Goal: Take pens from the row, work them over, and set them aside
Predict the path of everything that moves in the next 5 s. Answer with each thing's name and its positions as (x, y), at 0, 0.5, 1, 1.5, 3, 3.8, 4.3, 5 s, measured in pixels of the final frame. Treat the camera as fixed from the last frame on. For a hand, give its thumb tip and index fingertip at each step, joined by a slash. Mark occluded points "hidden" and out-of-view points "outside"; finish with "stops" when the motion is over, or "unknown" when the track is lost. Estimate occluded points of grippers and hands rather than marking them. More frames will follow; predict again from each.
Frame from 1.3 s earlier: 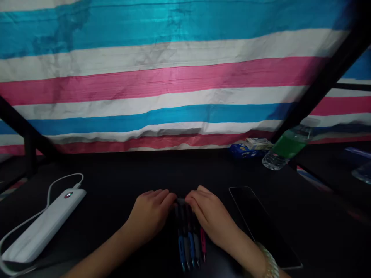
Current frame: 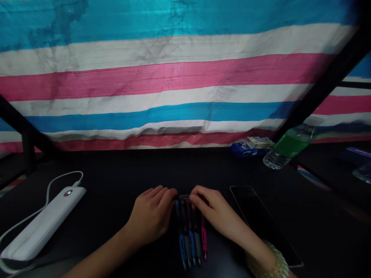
black pen with grey grip: (179, 197) (179, 195) (176, 190) (175, 188) (175, 193) (173, 192) (170, 190) (161, 195)
left hand: (173, 200)/(177, 196) (168, 198)/(178, 193) (169, 194)/(169, 190) (166, 191)/(164, 188) (169, 195)/(168, 194) (169, 193)/(165, 192) (166, 190)/(159, 178) (161, 189)/(153, 180)
right hand: (190, 195)/(191, 205) (193, 196)/(193, 195) (210, 186)/(209, 186) (210, 185)/(211, 184) (191, 191)/(191, 188) (196, 187)/(198, 200) (192, 193)/(191, 194) (183, 198)/(195, 223)

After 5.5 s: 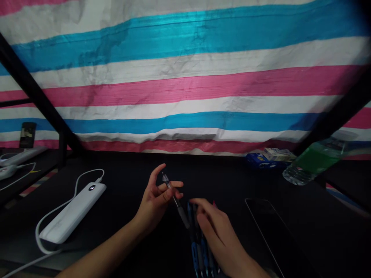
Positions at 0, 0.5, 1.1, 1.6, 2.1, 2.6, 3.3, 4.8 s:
black pen with grey grip: (176, 202) (178, 214) (172, 212) (153, 215) (141, 216) (142, 206) stops
blue pen with blue grip: (193, 239) (193, 239) (193, 239) (193, 239) (193, 239) (193, 239) (188, 205) (188, 210)
left hand: (174, 188)/(164, 166) (180, 194)/(175, 180) (177, 190)/(172, 177) (163, 191)/(159, 177) (153, 195)/(154, 183) (190, 231)/(195, 229) (182, 206)/(187, 204) (185, 210)/(185, 210)
right hand: (197, 212)/(190, 210) (202, 209)/(195, 203) (204, 205)/(198, 201) (204, 204)/(200, 200) (205, 201)/(200, 199) (212, 193)/(206, 195) (199, 211)/(198, 219) (197, 213)/(201, 224)

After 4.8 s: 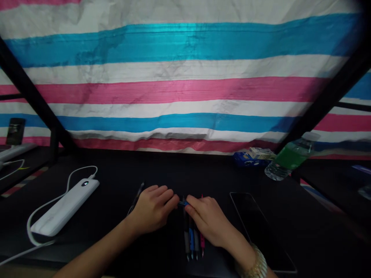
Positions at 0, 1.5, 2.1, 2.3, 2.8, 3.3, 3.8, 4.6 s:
blue pen with blue grip: (179, 202) (176, 200) (176, 194) (175, 193) (174, 194) (176, 195) (173, 184) (173, 185)
left hand: (175, 201)/(175, 202) (176, 200)/(166, 209) (173, 196)/(167, 200) (173, 195)/(168, 199) (174, 197)/(167, 199) (172, 196)/(173, 196) (163, 186)/(167, 183) (166, 187)/(167, 185)
right hand: (186, 204)/(189, 214) (190, 198)/(186, 203) (189, 189)/(189, 199) (189, 191)/(190, 193) (188, 192)/(189, 195) (190, 190)/(190, 196) (203, 185)/(203, 187) (204, 187)/(203, 188)

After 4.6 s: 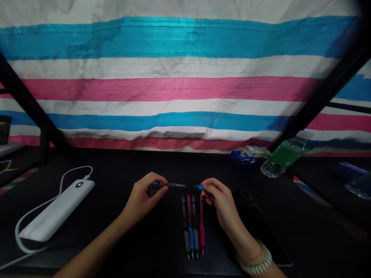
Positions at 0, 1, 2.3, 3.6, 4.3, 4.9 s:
blue pen with blue grip: (172, 185) (174, 187) (175, 191) (176, 196) (174, 189) (168, 189)
left hand: (166, 186)/(166, 184) (170, 189)/(170, 188) (170, 189)/(171, 189) (174, 199)/(176, 197) (170, 190)/(166, 181) (163, 183)/(161, 177)
right hand: (204, 185)/(202, 186) (195, 188)/(193, 181) (195, 189)/(194, 193) (185, 197)/(182, 201) (191, 191)/(187, 189) (184, 198)/(190, 215)

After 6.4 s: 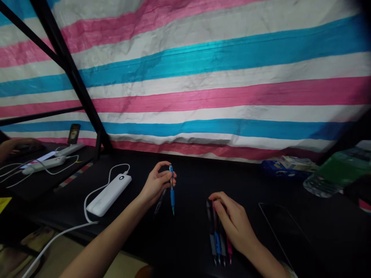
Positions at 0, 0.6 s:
blue pen with blue grip: (172, 190) (167, 198)
left hand: (175, 173)/(170, 165) (174, 185)/(174, 176)

